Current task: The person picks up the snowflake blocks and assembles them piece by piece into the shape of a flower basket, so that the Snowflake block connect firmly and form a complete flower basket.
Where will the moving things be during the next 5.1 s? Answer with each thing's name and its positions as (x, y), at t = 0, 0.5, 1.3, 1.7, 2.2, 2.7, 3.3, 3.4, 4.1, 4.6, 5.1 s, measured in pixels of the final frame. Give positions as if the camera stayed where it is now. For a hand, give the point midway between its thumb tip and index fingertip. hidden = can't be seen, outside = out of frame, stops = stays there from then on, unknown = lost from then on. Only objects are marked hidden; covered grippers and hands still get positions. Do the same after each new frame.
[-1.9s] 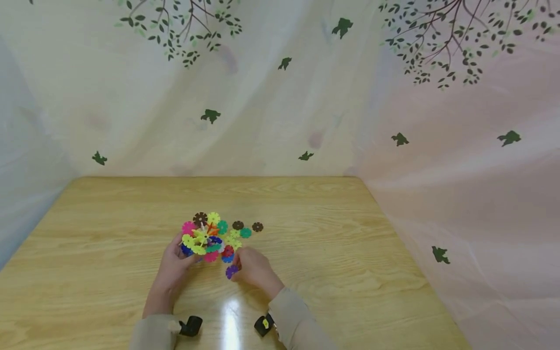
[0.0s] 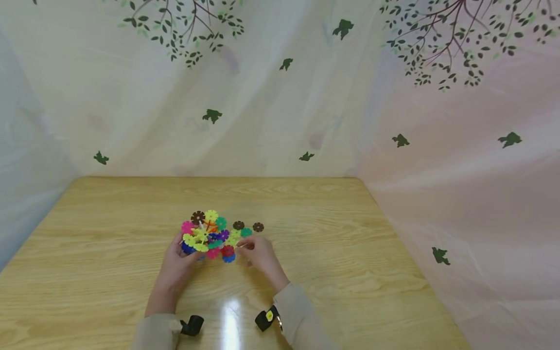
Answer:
multicolored snowflake block basket: (205, 234) (205, 237) (210, 240) (209, 240) (217, 242) (224, 257) (218, 259) (218, 260) (226, 264) (254, 260) (266, 264)
purple snowflake block: (224, 235) (223, 237) (228, 246) (227, 243) (234, 248) (242, 264) (235, 265) (235, 267) (242, 272) (269, 269) (278, 272)
blue snowflake block: (229, 258) (229, 258) (231, 256) (233, 255) (247, 258) (255, 254) (251, 242) (251, 242) (254, 249) (275, 247) (285, 250)
red snowflake block: (227, 251) (227, 251) (222, 259) (217, 265) stops
left hand: (200, 236) (200, 238) (204, 239) (204, 239) (209, 241) (214, 257) (211, 261) (211, 261) (219, 263) (249, 259) (261, 260)
right hand: (237, 246) (232, 254) (226, 257) (231, 259) (245, 261) (254, 257) (253, 240) (253, 240) (257, 245) (276, 245) (288, 248)

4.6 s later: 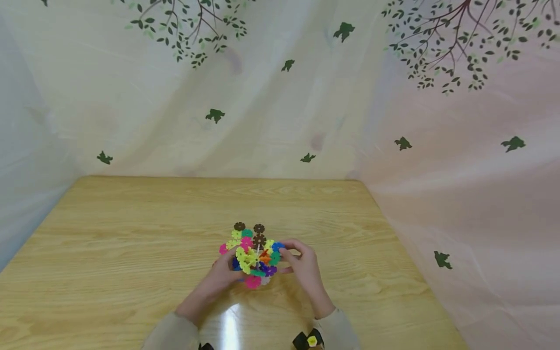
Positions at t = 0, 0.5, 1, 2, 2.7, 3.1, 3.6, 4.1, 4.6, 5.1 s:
multicolored snowflake block basket: (256, 262) (269, 265) (273, 266) (294, 258) (293, 251) stops
purple snowflake block: (271, 270) (282, 274) (286, 275) (310, 262) (308, 254) stops
blue snowflake block: (278, 248) (288, 252) (292, 253) (313, 241) (324, 246) (323, 250) (320, 251) (314, 251) (289, 259) (267, 265)
red snowflake block: (220, 266) (220, 266) (220, 266) (220, 266) (220, 266) (220, 266) (219, 266) (225, 268) (244, 270) (250, 271)
left hand: (252, 260) (263, 262) (270, 266) (286, 262) (235, 261) (218, 264) (220, 269) (220, 273) (241, 270) (249, 271)
right hand: (279, 246) (290, 249) (294, 251) (315, 240) (324, 243) (325, 247) (322, 249) (316, 250) (291, 256) (270, 261)

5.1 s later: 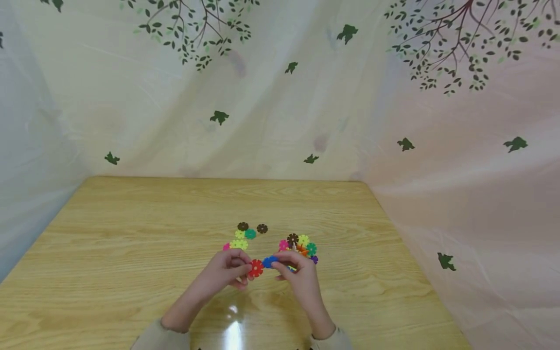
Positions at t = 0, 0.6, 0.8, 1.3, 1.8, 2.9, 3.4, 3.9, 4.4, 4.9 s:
blue snowflake block: (270, 262) (263, 257) (259, 257) (255, 255) (248, 244) (222, 231) (225, 232) (230, 235) stops
red snowflake block: (255, 268) (250, 262) (246, 260) (243, 259) (237, 248) (213, 237) (215, 238) (221, 240) stops
yellow snowflake block: (235, 244) (235, 244) (235, 244) (235, 244) hidden (234, 236) (239, 232) (244, 235) stops
left hand: (253, 268) (250, 260) (247, 257) (243, 257) (237, 245) (213, 235) (216, 237) (222, 238) stops
right hand: (273, 258) (266, 256) (261, 255) (256, 254) (251, 245) (235, 240) (243, 230) (249, 232) stops

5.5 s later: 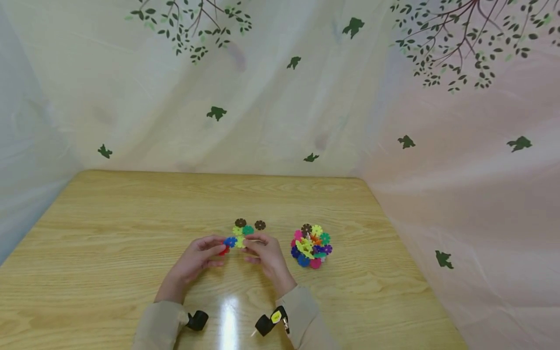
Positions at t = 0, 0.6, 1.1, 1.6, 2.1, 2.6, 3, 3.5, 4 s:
blue snowflake block: (230, 242) (227, 243) (226, 242) (230, 246) (224, 242) stops
red snowflake block: (223, 250) (219, 251) (218, 252) (222, 254) (218, 254) (214, 253) (212, 253) (214, 256) hidden
yellow snowflake block: (240, 241) (236, 243) (236, 243) (239, 246) (231, 238) (227, 238) (228, 238) (230, 240) (229, 243)
left hand: (228, 244) (227, 244) (226, 240) (230, 243) (224, 239) stops

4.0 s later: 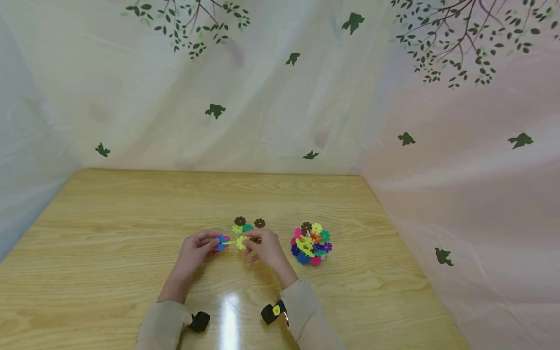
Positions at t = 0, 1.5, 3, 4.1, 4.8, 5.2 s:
blue snowflake block: (220, 243) (214, 245) (205, 243) (206, 247) (212, 241) (210, 242)
yellow snowflake block: (229, 242) hidden (216, 241) (215, 245) (220, 240) (220, 242)
yellow snowflake block: (242, 242) (234, 243) (226, 239) (226, 244) stops
green snowflake block: (248, 228) (248, 228) (236, 238) (237, 244) stops

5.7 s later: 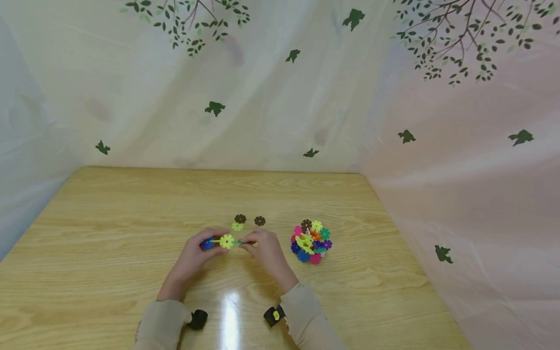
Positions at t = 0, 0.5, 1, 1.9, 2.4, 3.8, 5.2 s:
blue snowflake block: (207, 244) (207, 245) (204, 244) (205, 241) (208, 243) (217, 256) (202, 257)
yellow snowflake block: (227, 241) (227, 242) (224, 239) (224, 234) (227, 236) (226, 237) (208, 236)
green snowflake block: (238, 243) (238, 243) (236, 245) (235, 242) (236, 243) (238, 232) (218, 229)
left hand: (229, 241) (229, 242) (226, 239) (227, 234) (228, 236) (229, 238) (213, 236)
right hand: (240, 244) (241, 244) (239, 247) (239, 247) (239, 245) (239, 234) (233, 229)

